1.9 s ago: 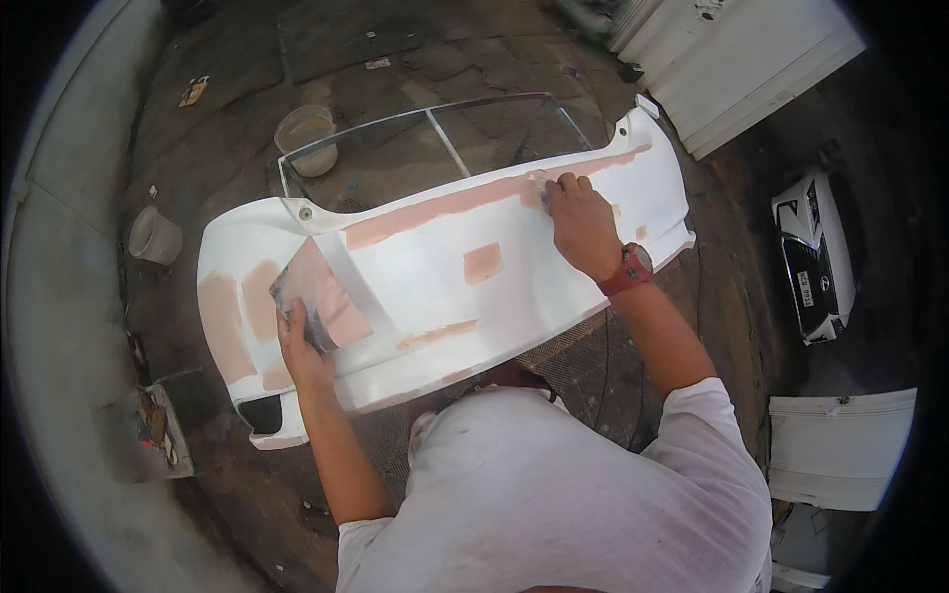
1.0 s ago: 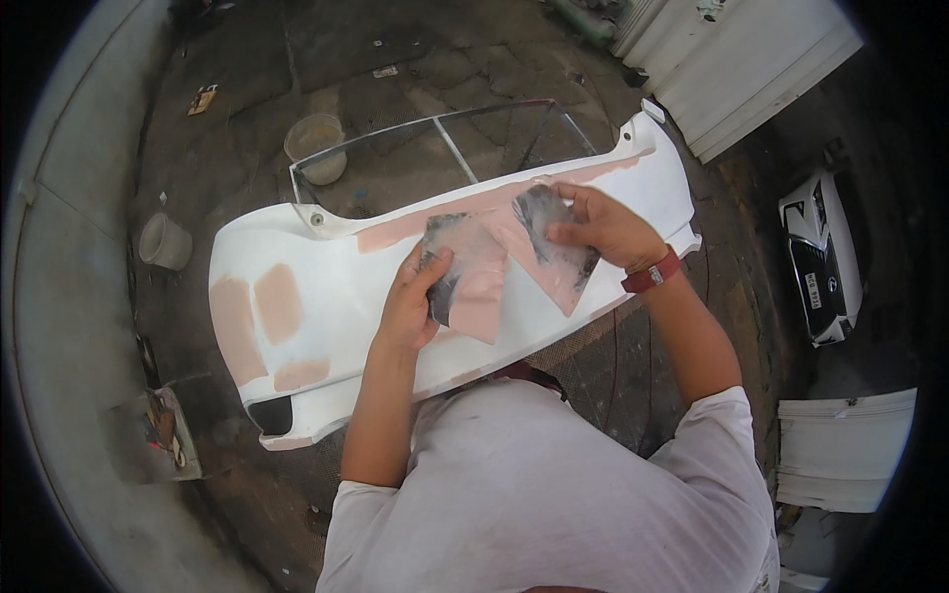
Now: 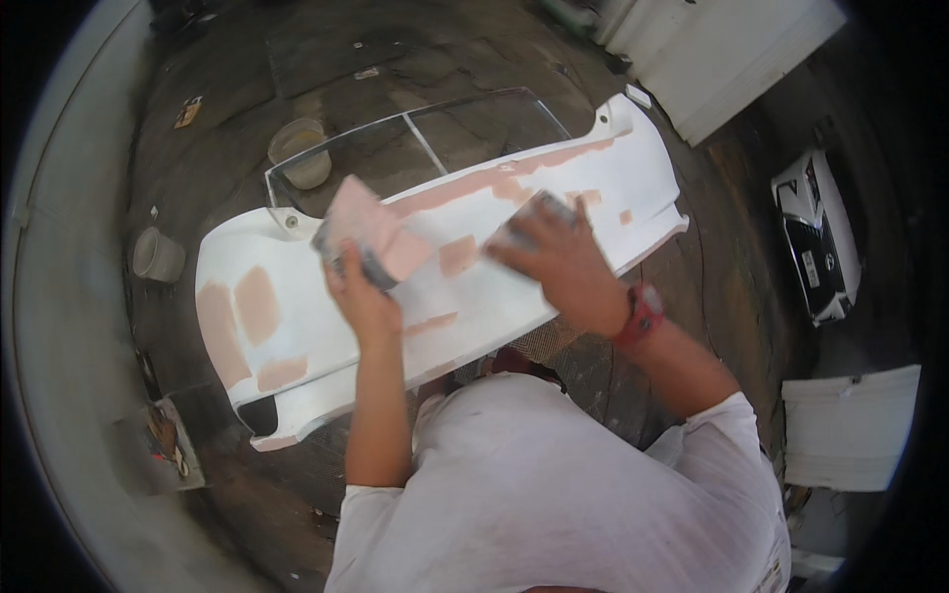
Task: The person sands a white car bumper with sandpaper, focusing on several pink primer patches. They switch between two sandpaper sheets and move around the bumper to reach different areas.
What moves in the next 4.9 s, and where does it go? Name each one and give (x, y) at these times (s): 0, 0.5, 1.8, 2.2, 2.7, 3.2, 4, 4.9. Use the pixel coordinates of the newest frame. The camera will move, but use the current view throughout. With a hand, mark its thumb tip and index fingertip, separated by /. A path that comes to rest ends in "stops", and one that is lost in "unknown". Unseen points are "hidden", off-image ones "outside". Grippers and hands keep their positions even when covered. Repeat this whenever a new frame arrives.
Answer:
metal putty spreader with pink filler: (369, 234) (347, 266) (344, 270) (339, 273) (317, 281) (300, 300) (486, 360) (529, 347)
metal putty spreader with grey smears: (531, 230) (543, 189) (586, 168) (603, 162) (612, 159) (619, 165) (626, 213) (608, 210)
left hand: (344, 244)/(336, 229) (324, 268)/(322, 253) (321, 272)/(316, 261) (317, 275)/(313, 262) (297, 285)/(298, 275) (285, 298)/(289, 287) (472, 385)/(447, 368) (539, 365)/(506, 365)
right hand: (553, 254)/(498, 237) (550, 207)/(516, 181) (590, 189)/(568, 159) (607, 182)/(584, 154) (618, 179)/(595, 151) (626, 185)/(604, 157) (629, 230)/(610, 204) (619, 201)/(602, 234)

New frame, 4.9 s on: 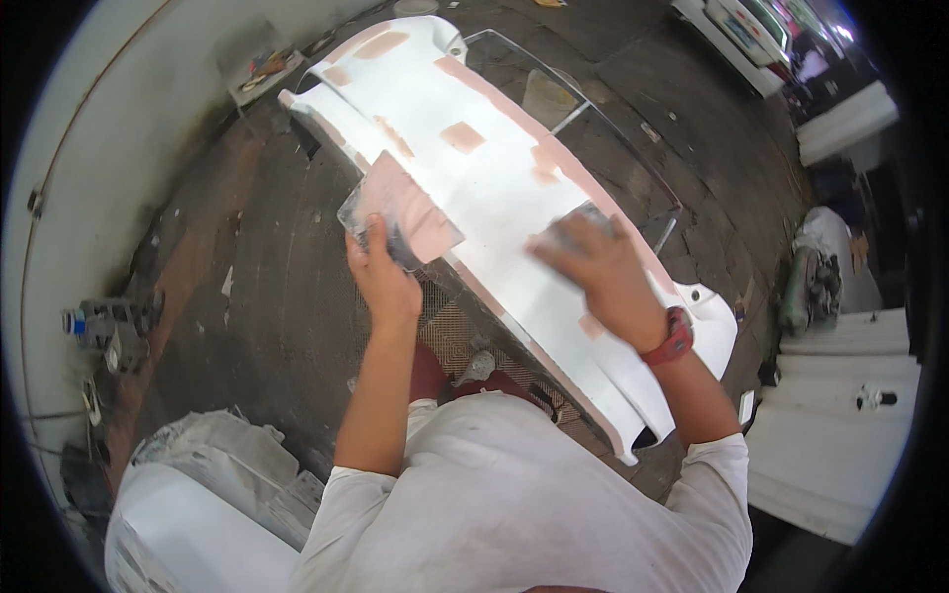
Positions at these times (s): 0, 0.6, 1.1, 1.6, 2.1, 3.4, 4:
metal putty spreader with pink filler: (399, 213) (462, 227) (462, 232) (461, 231) (458, 231) (442, 222) (434, 221)
metal putty spreader with grey smears: (574, 240) (480, 61) (485, 61) (456, 50) (494, 74) (621, 184) (667, 253)
left hand: (380, 218)/(378, 202) (436, 226)/(439, 217) (441, 231)/(447, 224) (438, 231)/(445, 223) (434, 228)/(440, 222) (422, 220)/(414, 212) (417, 217)/(407, 209)
right hand: (594, 260)/(541, 235) (507, 60)/(467, 59) (500, 57)/(465, 61) (480, 54)/(445, 58) (515, 82)/(477, 86) (626, 213)/(594, 200) (677, 278)/(638, 265)

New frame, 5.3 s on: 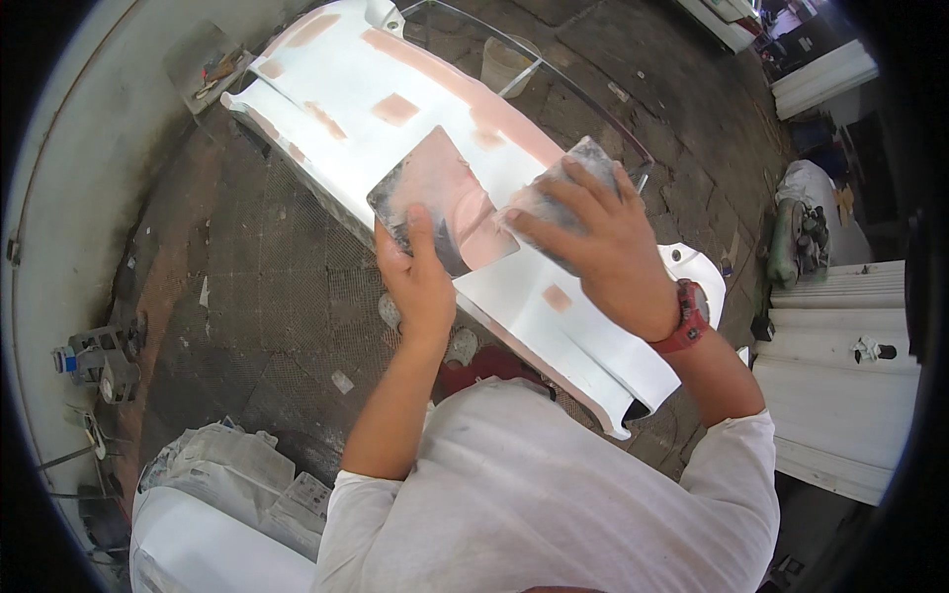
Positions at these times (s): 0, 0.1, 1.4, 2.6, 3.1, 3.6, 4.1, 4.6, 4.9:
metal putty spreader with pink filler: (440, 206) (437, 203) (408, 213) (402, 211) (392, 207) (383, 206) (381, 205) (512, 238) (451, 217)
metal putty spreader with grey smears: (568, 202) (552, 205) (393, 15) (497, 75) (561, 128) (620, 195) (668, 260) (579, 208) (577, 219)
left hand: (415, 211)/(402, 191) (406, 211)/(393, 191) (384, 212)/(396, 204) (372, 212)/(377, 205) (365, 207)/(362, 199) (358, 205)/(351, 199) (363, 203)/(355, 197) (478, 227)/(484, 206) (433, 222)/(422, 199)
right hand: (588, 240)/(526, 211) (565, 249)/(503, 227) (421, 16)/(386, 22) (518, 96)/(468, 98) (577, 155)/(528, 150) (625, 230)/(586, 214) (672, 292)/(641, 275) (600, 243)/(551, 218) (584, 260)/(533, 235)

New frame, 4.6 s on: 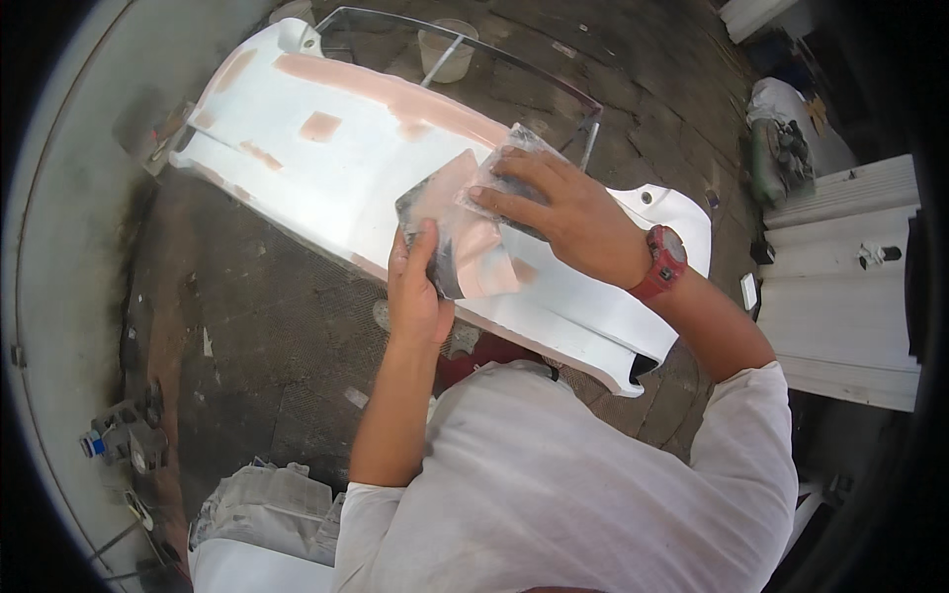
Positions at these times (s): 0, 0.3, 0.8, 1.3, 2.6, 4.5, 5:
metal putty spreader with pink filler: (457, 225) (389, 221) (368, 205) (343, 209) (356, 225) (329, 225) (327, 224)
metal putty spreader with grey smears: (513, 178) (508, 191) (445, 249) (454, 175) (310, 55) (619, 197) (664, 213)
left hand: (417, 224)/(423, 200) (371, 231)/(359, 211) (343, 218)/(347, 201) (319, 223)/(315, 208) (330, 232)/(337, 223) (305, 231)/(305, 225) (304, 227)/(302, 221)
right hand: (546, 208)/(484, 196) (528, 231)/(466, 219) (489, 272)/(415, 270) (485, 205)/(415, 207) (332, 49)/(305, 69) (633, 230)/(587, 224) (668, 249)/(641, 213)

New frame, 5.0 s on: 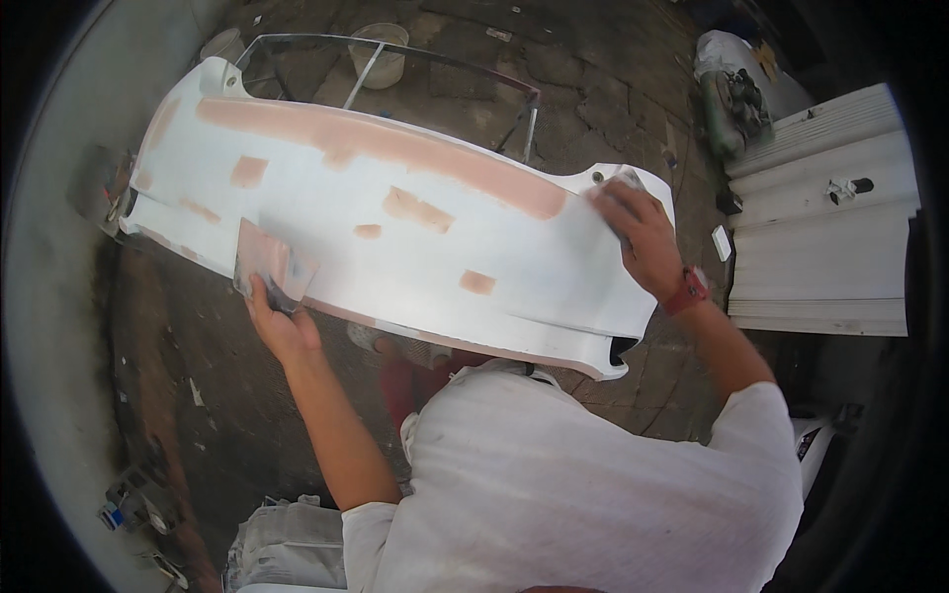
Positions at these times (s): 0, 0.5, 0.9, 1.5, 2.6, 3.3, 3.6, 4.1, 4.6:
metal putty spreader with pink filler: (274, 265) (265, 262) (263, 261) (272, 267) (104, 410) (63, 265) (58, 223) (84, 153) (154, 34)
metal putty spreader with grey smears: (617, 196) (567, 204) (530, 255) (581, 242) (86, 391) (58, 229) (45, 220) (88, 123) (128, 40)
left hand: (251, 275)/(251, 266) (245, 274)/(250, 262) (244, 272)/(251, 260) (252, 279)/(259, 261) (98, 419)/(101, 408) (56, 267)/(63, 261) (51, 228)/(58, 222) (77, 143)/(86, 140) (144, 36)/(155, 38)
right hand: (626, 232)/(592, 200) (578, 235)/(578, 202) (553, 273)/(545, 235) (599, 261)/(589, 228) (102, 405)/(94, 424) (57, 222)/(57, 222) (50, 232)/(42, 215) (80, 147)/(78, 133) (124, 55)/(121, 40)

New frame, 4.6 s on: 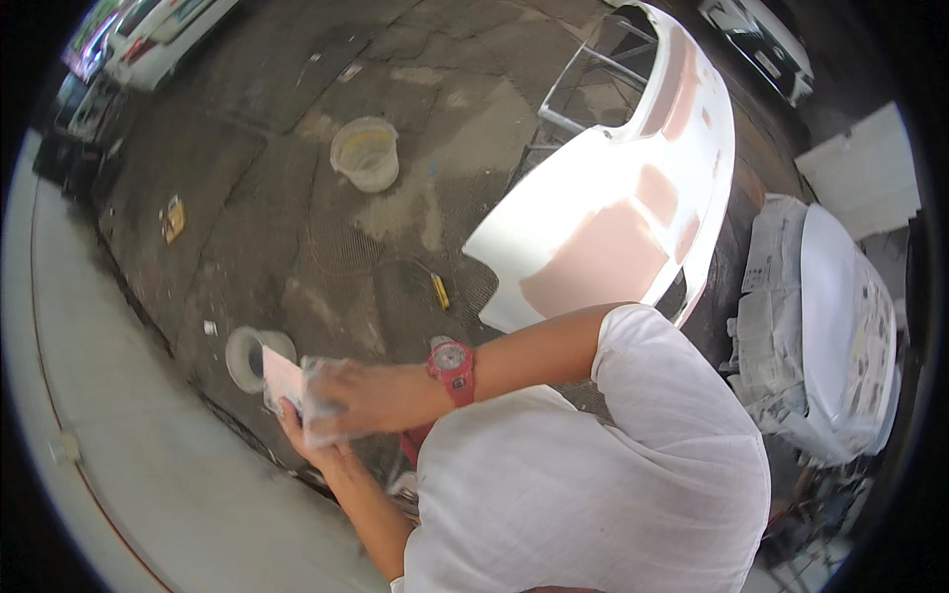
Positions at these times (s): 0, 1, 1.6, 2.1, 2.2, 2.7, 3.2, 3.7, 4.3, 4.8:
metal putty spreader with pink filler: (285, 381) (314, 84) (437, 24) (525, 7) (544, 6) (590, 9) (620, 36) (627, 45) (651, 59) (653, 51)
metal putty spreader with grey smears: (326, 402) (449, 94) (533, 20) (590, 20) (599, 21) (609, 63) (654, 140) (644, 121) (632, 75) (621, 85)
left hand: (283, 403)/(290, 383) (302, 75)/(313, 82) (430, 14)/(437, 22) outside/(526, 7) outside/(544, 5) (593, 0)/(595, 11) (627, 28)/(626, 39) (637, 39)/(635, 50) (662, 47)/(668, 64) (664, 42)/(671, 60)
right hand: (359, 413)/(320, 422) (452, 89)/(468, 90) (541, 17)/(537, 22) (594, 21)/(598, 26) (603, 20)/(610, 28) (601, 48)/(624, 73) (656, 123)/(647, 154) (648, 111)/(648, 130) (626, 64)/(640, 81) (625, 79)/(632, 96)

